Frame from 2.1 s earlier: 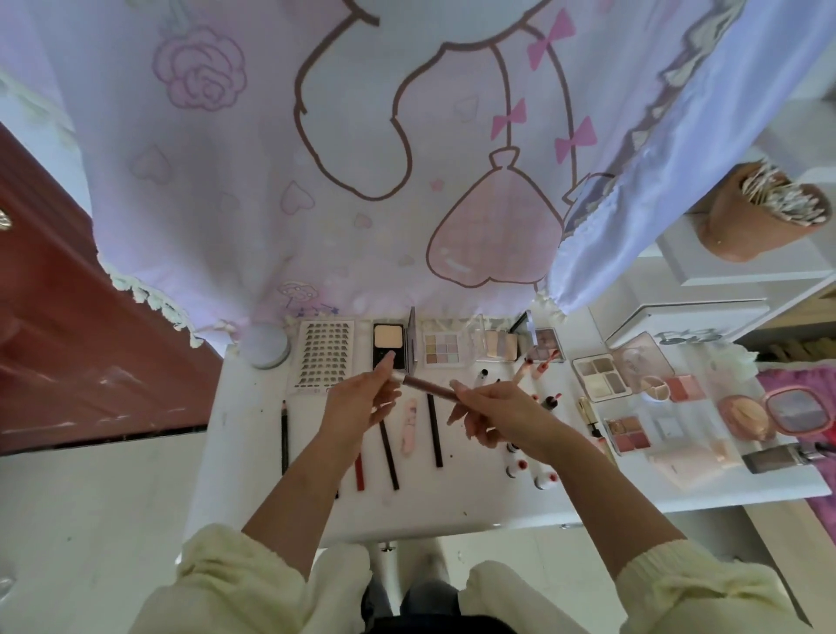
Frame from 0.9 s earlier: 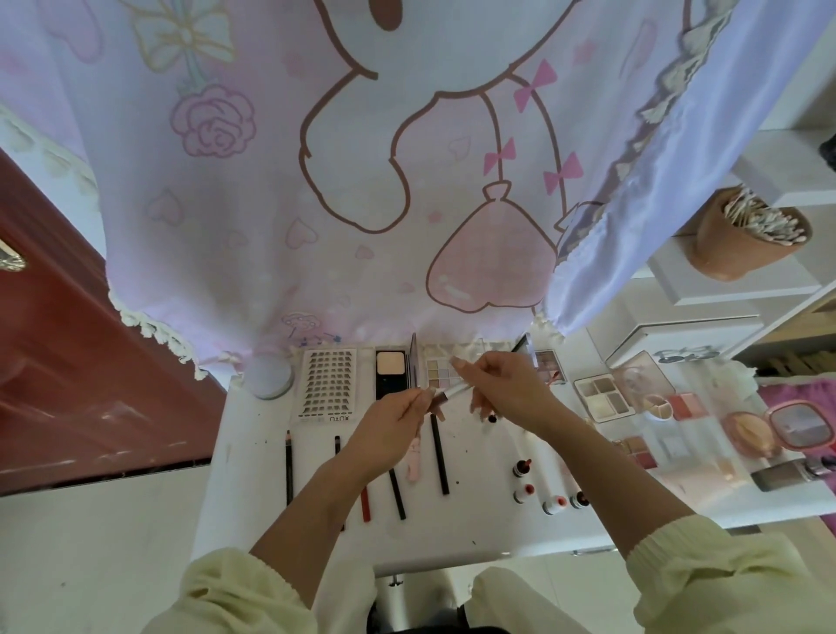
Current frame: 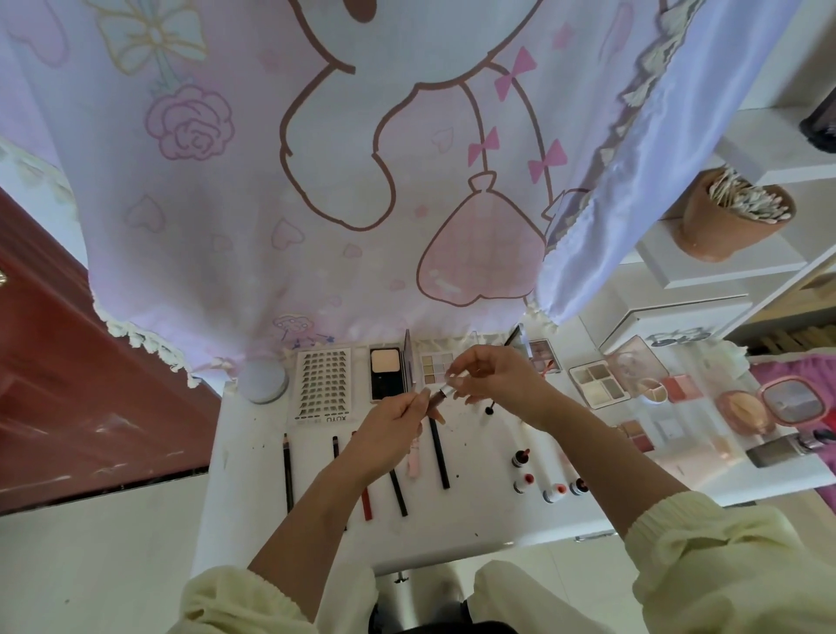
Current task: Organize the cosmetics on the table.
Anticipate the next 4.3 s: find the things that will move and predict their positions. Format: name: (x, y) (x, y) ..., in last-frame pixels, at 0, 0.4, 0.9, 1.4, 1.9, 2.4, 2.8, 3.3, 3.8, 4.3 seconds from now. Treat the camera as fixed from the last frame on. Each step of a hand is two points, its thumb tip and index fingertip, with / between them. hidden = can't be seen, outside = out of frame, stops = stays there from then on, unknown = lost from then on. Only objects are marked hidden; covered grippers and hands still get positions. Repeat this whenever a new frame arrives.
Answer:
brown lip gloss tube: (431, 404) (438, 405) (441, 407) (457, 470) (471, 482) (481, 485) (478, 497) (474, 496) (478, 491) (481, 492)
white lip gloss applicator cap: (448, 388) (456, 389) (464, 379) (467, 403) (462, 419) (461, 423) (459, 435) stops
thin black mascara wand: (490, 409) (490, 409) (490, 409) (490, 409) (490, 409) (490, 409) (490, 409) (490, 409) (490, 409) (552, 395)
left hand: (426, 386)/(442, 418) (431, 390)/(447, 421) (442, 397)/(452, 421) (473, 449)/(469, 457) (482, 462)/(474, 472) (489, 469)/(480, 483) (486, 480)/(472, 491) (484, 476)/(465, 485) (486, 467)/(465, 470) (491, 468)/(469, 472)
right hand: (447, 378)/(451, 376) (453, 372)/(458, 374) (467, 365)/(472, 349) (452, 384)/(469, 374) (455, 397)/(458, 393) (461, 419)/(468, 410) (459, 433)/(471, 431) (462, 424)/(469, 423) (587, 385)/(584, 386) (554, 405)/(552, 400)

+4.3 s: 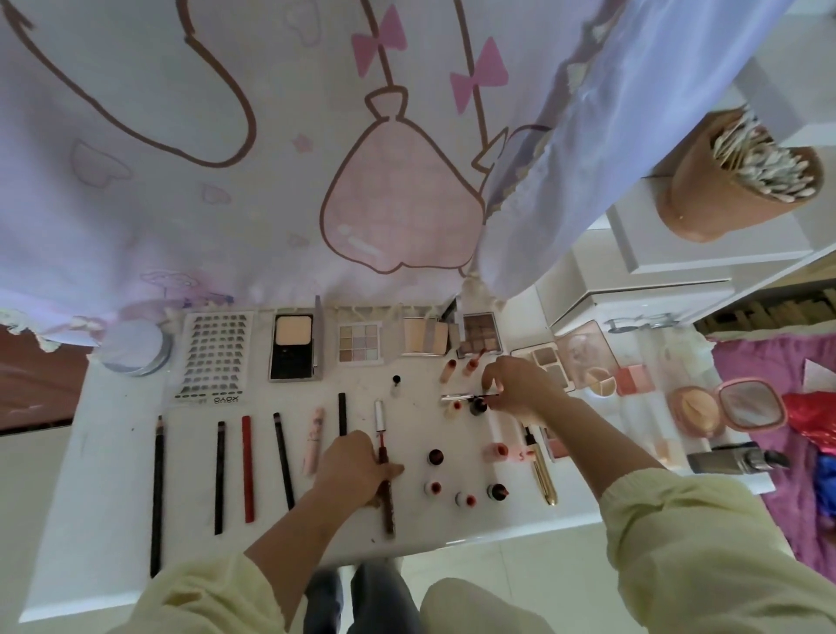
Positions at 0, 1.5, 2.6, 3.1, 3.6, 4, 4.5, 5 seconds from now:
brown lip gloss tube: (385, 492) (382, 496) (368, 500) (369, 502) (368, 504) (349, 520) stops
thin black mascara wand: (472, 397) (460, 392) (416, 399) (419, 400) (418, 401) (415, 404) stops
black eyeliner pen: (342, 416) (342, 416) (342, 416) (342, 416) (342, 416) (342, 416) (339, 444) (324, 436)
black eyeliner cap: (337, 485) (337, 485) (337, 485) (337, 485) (337, 485) (337, 485) (335, 483) (299, 480)
left hand: (401, 464)/(376, 468) (404, 464)/(378, 469) (398, 465)/(374, 472) (400, 469)/(377, 476) (400, 472)/(376, 477) (348, 454)/(333, 473) (344, 483)/(335, 492) (310, 491)/(311, 489)
right hand: (484, 395)/(483, 388) (491, 368)/(483, 376) (438, 369)/(424, 371) (434, 378)/(427, 369) (426, 385)/(421, 370) (343, 391)/(348, 398) (330, 442)/(339, 443) (313, 436)/(319, 447)

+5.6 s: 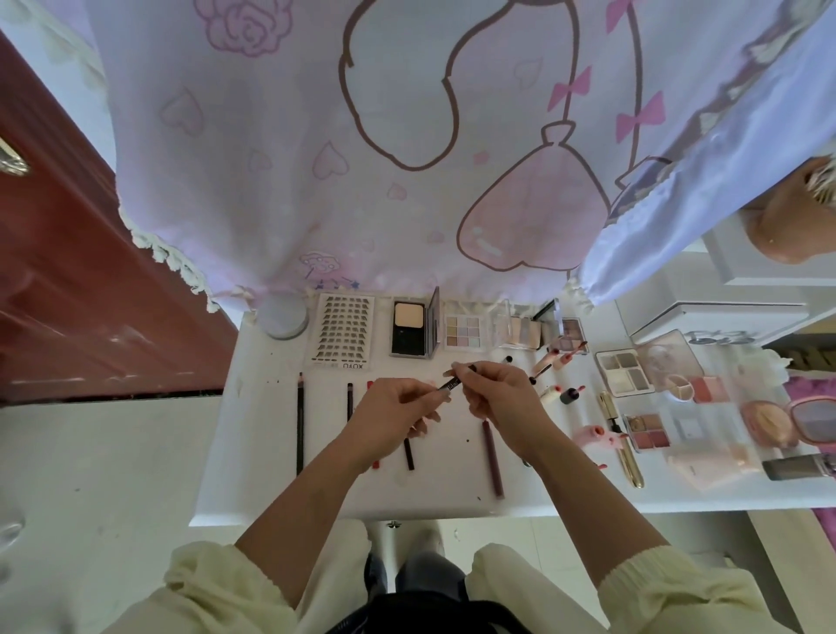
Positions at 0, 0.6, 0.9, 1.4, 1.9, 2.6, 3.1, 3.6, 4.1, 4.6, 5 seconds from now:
black eyeliner pen: (448, 386) (455, 381) (444, 384) (456, 409) (473, 415) (474, 416) (476, 414) (474, 439) stops
black eyeliner cap: (431, 411) (416, 398) (409, 391) (406, 375) (447, 436) (459, 440) (453, 434) stops
pink lip balm tube: (428, 412) (428, 412) (428, 412) (428, 412) hidden hidden hidden hidden (417, 402) (430, 394) (433, 401)
pink lip balm cap: (429, 388) (429, 388) (429, 388) (429, 388) (429, 388) (429, 388) (430, 389) (432, 390) (433, 391) (441, 391) (444, 397)
left hand: (443, 392)/(446, 398) (444, 369)/(464, 395) (417, 374)/(434, 380) (404, 350)/(405, 358) (459, 406)/(457, 421) (464, 415)/(459, 415) (457, 398)/(452, 394) (434, 413)/(413, 417) (425, 398)/(413, 405) (438, 388)/(428, 405) (442, 396)/(426, 412)
right hand: (457, 366)/(448, 379) (466, 355)/(455, 368) (479, 372)/(467, 374) (477, 434)/(473, 436) (479, 431)/(486, 455) (479, 438)/(482, 440) (474, 431)/(483, 431) (426, 384)/(446, 397) (436, 378)/(438, 392) (438, 373)/(441, 398) (442, 382)/(450, 407)

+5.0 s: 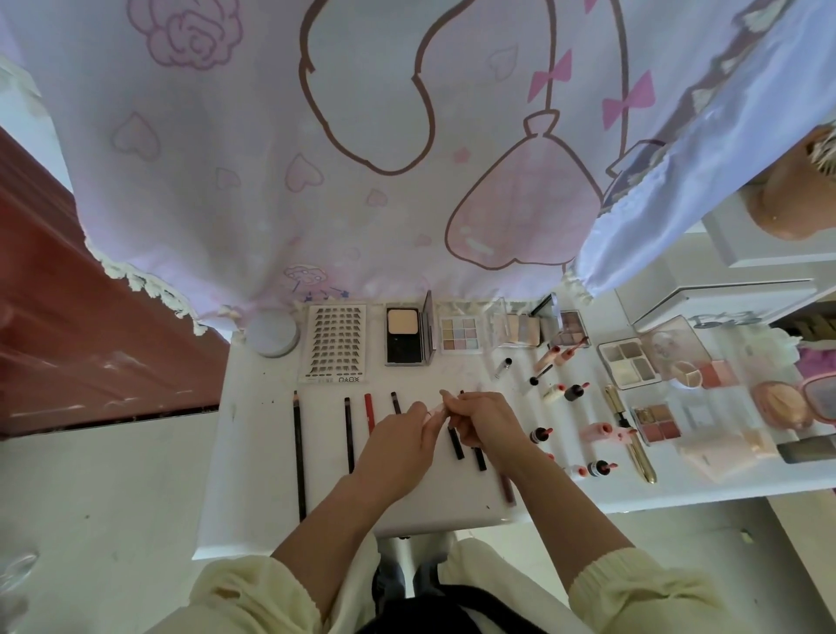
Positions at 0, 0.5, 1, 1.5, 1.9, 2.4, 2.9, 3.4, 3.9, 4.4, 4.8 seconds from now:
pink lip balm tube: (432, 414) (431, 409) (433, 402) (425, 412) (424, 405) (409, 371) (419, 382) stops
pink lip balm cap: (444, 408) (441, 403) (444, 398) (447, 407) (466, 402) (449, 392) (445, 389) stops
slim black makeup pencil: (396, 404) (396, 404) (396, 404) (396, 404) (396, 404) (396, 404) (396, 404) (396, 404) (396, 404) (399, 422) (404, 435)
slim black pencil cap: (395, 400) (395, 400) (395, 400) (395, 400) (395, 400) (395, 400) (395, 400) (395, 400) (395, 400) (394, 406) (384, 422)
left hand: (441, 409)/(427, 426) (442, 403)/(423, 422) (434, 387)/(427, 421) (419, 392)/(427, 423) (420, 400)/(420, 413) (417, 375)/(414, 373) (425, 379)/(426, 371) (425, 387)/(425, 374) (383, 400)/(386, 382) (384, 412)/(385, 410) (389, 403)/(389, 400)
right hand: (440, 393)/(450, 420) (439, 392)/(446, 411) (443, 387)/(452, 412) (447, 404)/(445, 405) (456, 400)/(464, 392) (446, 389)/(454, 407) (442, 381)/(442, 390) (443, 380)/(445, 381) (429, 400)/(433, 391) (399, 450)/(413, 450) (417, 451)/(424, 453)

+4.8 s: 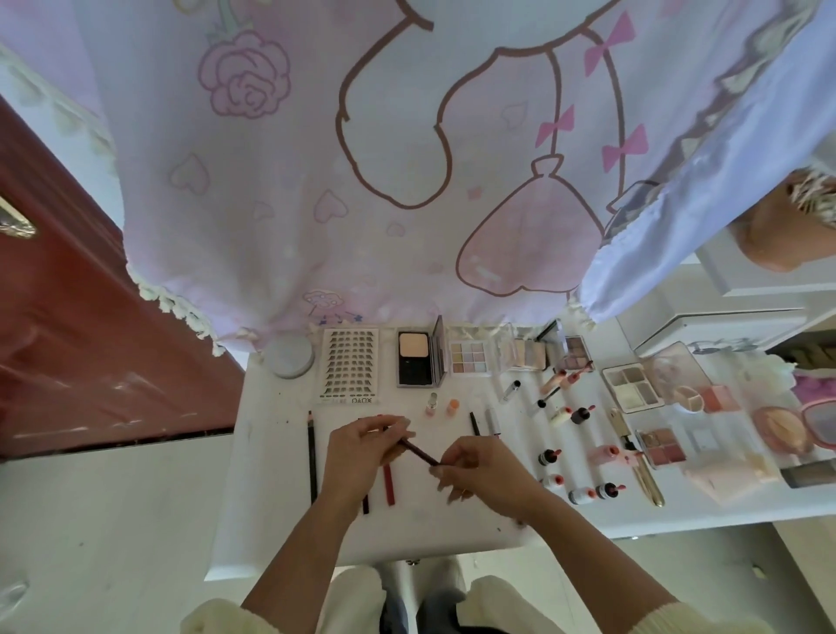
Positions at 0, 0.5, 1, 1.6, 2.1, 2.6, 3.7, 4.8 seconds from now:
slim black makeup pencil: (419, 452) (450, 447) (452, 445) (438, 458) (417, 442) (411, 451) stops
slim black pencil cap: (398, 441) (462, 438) (464, 438) (480, 426) (445, 476) (429, 461) (424, 474) (424, 474)
red makeup pencil: (389, 482) (389, 482) (389, 482) (389, 482) (389, 482) (389, 482) (389, 482) (361, 442)
red pencil cap: (391, 495) (391, 495) (391, 495) (391, 495) (391, 495) (391, 495) (391, 495) (341, 487)
left hand: (404, 421)/(403, 418) (437, 441)/(442, 455) (448, 437)/(442, 455) (424, 455)/(441, 469) (423, 440)/(418, 451) (419, 440)/(413, 448) (386, 459)/(373, 466) (357, 455)/(366, 453)
right hand: (431, 469)/(438, 471) (461, 410)/(450, 431) (467, 407)/(449, 428) (484, 394)/(480, 414) (441, 454)/(450, 454) (439, 443)/(439, 438) (418, 429)/(405, 440) (370, 395)/(368, 409)

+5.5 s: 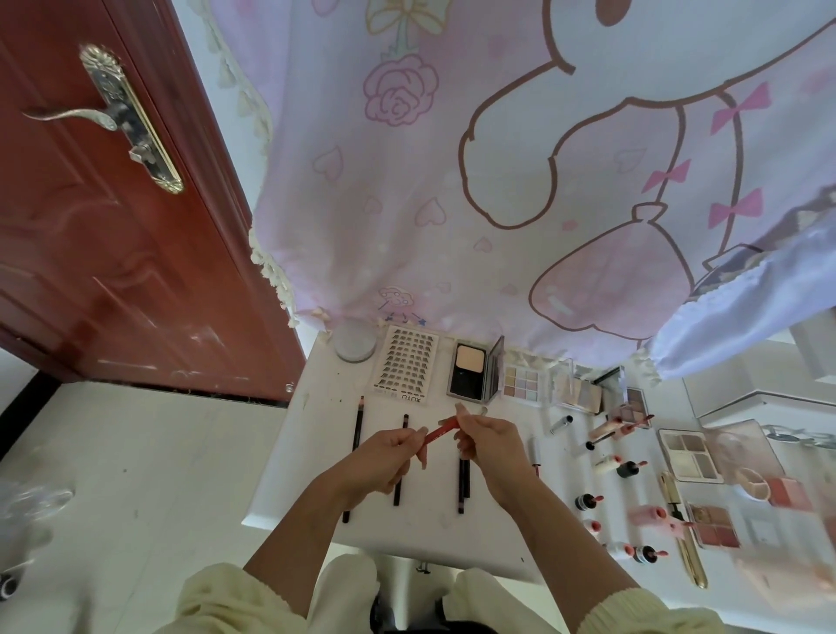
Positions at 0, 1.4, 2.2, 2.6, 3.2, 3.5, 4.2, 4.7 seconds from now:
red makeup pencil: (439, 433) (465, 428) (444, 436) (439, 437) (444, 441) (432, 461) stops
red pencil cap: hidden (401, 448) (420, 433) (426, 439) (435, 449) (435, 456) hidden hidden
black pencil with silver band: (401, 460) (401, 460) (401, 460) (401, 460) (401, 460) (401, 460) (396, 441) (394, 434)
left hand: (426, 427)/(427, 461) (409, 450)/(414, 457) (423, 437)/(416, 454) (426, 438)/(421, 446) (433, 447)/(427, 453) (425, 430)/(417, 429) (397, 477)/(382, 477) (388, 451)/(381, 456)
right hand: (458, 406)/(442, 420) (484, 453)/(466, 447) (444, 464)/(448, 480) (443, 474)/(450, 478) (447, 480)/(450, 482) (445, 469)/(451, 474) (404, 435)/(417, 445) (416, 414)/(408, 429)

